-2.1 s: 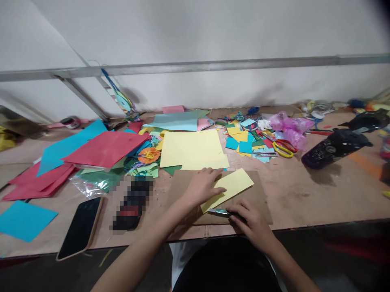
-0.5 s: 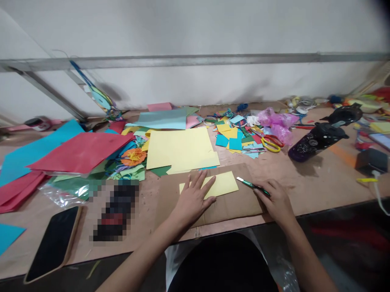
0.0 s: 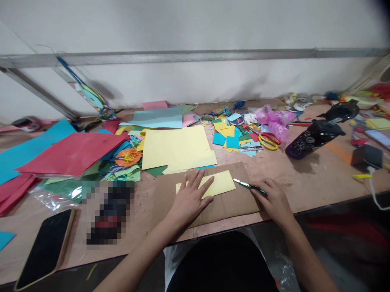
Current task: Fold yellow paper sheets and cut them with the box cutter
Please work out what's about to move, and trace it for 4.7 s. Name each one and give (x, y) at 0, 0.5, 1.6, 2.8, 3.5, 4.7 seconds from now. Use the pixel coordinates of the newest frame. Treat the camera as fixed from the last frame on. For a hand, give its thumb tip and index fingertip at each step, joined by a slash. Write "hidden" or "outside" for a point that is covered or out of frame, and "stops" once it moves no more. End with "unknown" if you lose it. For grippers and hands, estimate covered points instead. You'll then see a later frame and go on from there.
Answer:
green box cutter: (250, 187) (251, 190) (254, 190) (252, 190) (252, 194) (244, 198)
left hand: (211, 195)/(213, 178) (219, 197)/(222, 179) (222, 197)/(226, 179) (221, 195)/(225, 179) (225, 197)/(231, 185) (227, 198)/(232, 185)
right hand: (253, 188)/(249, 185) (251, 190)/(245, 187) (259, 192)/(253, 188) (258, 190)/(252, 188) (257, 194)/(250, 191) (247, 199)/(239, 195)

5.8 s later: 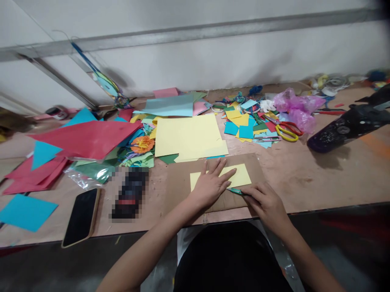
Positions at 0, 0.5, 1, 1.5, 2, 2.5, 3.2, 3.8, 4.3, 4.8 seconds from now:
green box cutter: (243, 193) (243, 193) (234, 194) (231, 196) (212, 206) (222, 202) (223, 204) stops
yellow paper strip: (221, 179) (222, 179) (225, 176) (226, 177) (226, 177) (225, 177) (227, 177) (204, 148) (201, 145) (204, 148)
left hand: (229, 182)/(236, 170) (222, 181)/(226, 168) (226, 177)/(228, 164) (214, 183)/(217, 169) (214, 183)/(217, 168) (214, 191)/(213, 172) (214, 189)/(213, 171) (197, 157)/(196, 152) (198, 153)/(197, 142) (200, 158)/(200, 144)
right hand: (247, 195)/(239, 191) (248, 195)/(239, 190) (238, 196)/(231, 192) (236, 197)/(228, 193) (216, 204)/(210, 204) (231, 203)/(225, 201) (231, 204)/(225, 203) stops

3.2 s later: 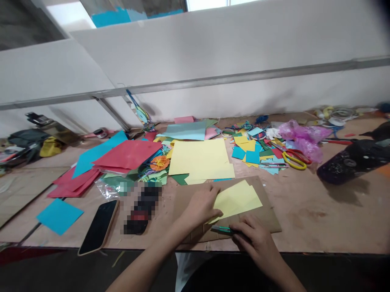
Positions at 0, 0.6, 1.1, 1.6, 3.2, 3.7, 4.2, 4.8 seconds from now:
yellow paper strip: (233, 201) (213, 170) (210, 167) (213, 170) (245, 156) stops
yellow paper strip: (210, 173) (210, 173) (210, 173) hidden (207, 167) (159, 140) (168, 146) (168, 146)
left hand: (219, 213)/(220, 194) (205, 178)/(205, 173) (207, 174)/(206, 163) (208, 180)/(209, 166) (210, 169)/(209, 156) (157, 134)/(139, 122) (197, 176)/(197, 169) (193, 172)/(196, 171)

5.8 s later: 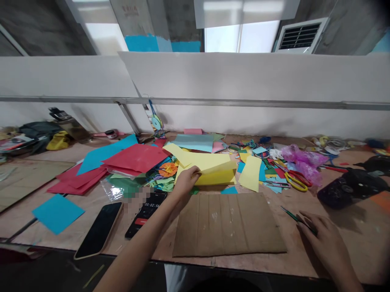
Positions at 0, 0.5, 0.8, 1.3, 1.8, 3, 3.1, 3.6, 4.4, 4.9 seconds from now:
green box cutter: (299, 221) (310, 230) stops
large yellow paper sheet: (207, 167) (241, 215) (242, 240) (240, 216) (235, 214) (233, 214) (233, 213) (235, 211) (235, 211) (234, 214)
left hand: (199, 174)/(200, 175) (207, 217)/(210, 221) (205, 244)/(219, 236) (218, 232)/(218, 241) (213, 236)/(217, 216) (212, 241)/(218, 224) (212, 240)/(218, 224) (212, 240)/(217, 224) (212, 239)/(218, 225) (211, 244)/(229, 229)
right hand: (300, 220)/(297, 213) (273, 218)/(276, 196) (270, 242)/(266, 238) (267, 225)/(266, 227) (265, 223)/(266, 225) (263, 223)/(259, 216) stops

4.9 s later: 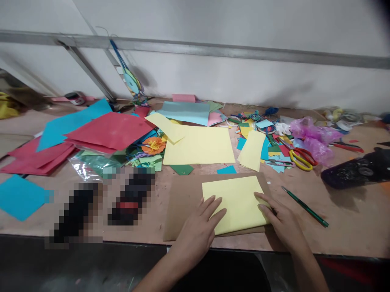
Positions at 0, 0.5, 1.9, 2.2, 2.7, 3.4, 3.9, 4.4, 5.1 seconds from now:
large yellow paper sheet: (235, 205) (232, 203) (235, 203) (236, 202) (236, 205) (236, 198) (239, 190) (241, 192) (239, 193)
left hand: (206, 224)/(225, 211) (220, 226)/(228, 210) (221, 227)/(231, 211) (221, 227)/(231, 211) (199, 232)/(213, 216) (213, 180)/(216, 179) (215, 172)/(221, 167) (213, 187)/(218, 187) (215, 206)/(223, 204)
right hand: (260, 203)/(255, 194) (260, 204)/(255, 194) (271, 243)/(268, 218) (246, 254)/(237, 229) (255, 242)/(243, 223) (254, 188)/(248, 172) (257, 175)/(256, 178) (266, 182)/(257, 184) (274, 198)/(261, 194)

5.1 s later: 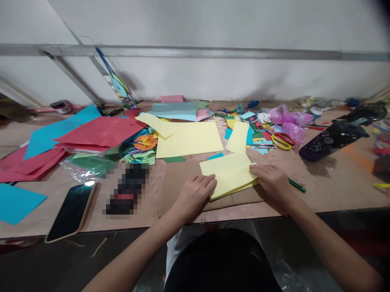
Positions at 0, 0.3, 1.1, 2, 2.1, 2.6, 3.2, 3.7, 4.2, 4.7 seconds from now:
left hand: (208, 187)/(215, 185) (207, 189)/(218, 180) (207, 191)/(218, 181) (208, 192)/(217, 186) (208, 192)/(216, 186) (207, 195)/(216, 186) (222, 195)/(228, 182) (221, 195)/(226, 183) (233, 205)/(232, 184) (232, 211)/(238, 187)
right hand: (259, 175)/(249, 173) (258, 177)/(247, 175) (259, 179)/(249, 178) (259, 178)/(254, 181) (259, 178)/(254, 181) (259, 179)/(253, 181) (259, 181)/(252, 181) (259, 180)/(255, 184) (265, 184)/(253, 181) (251, 180)/(243, 174)

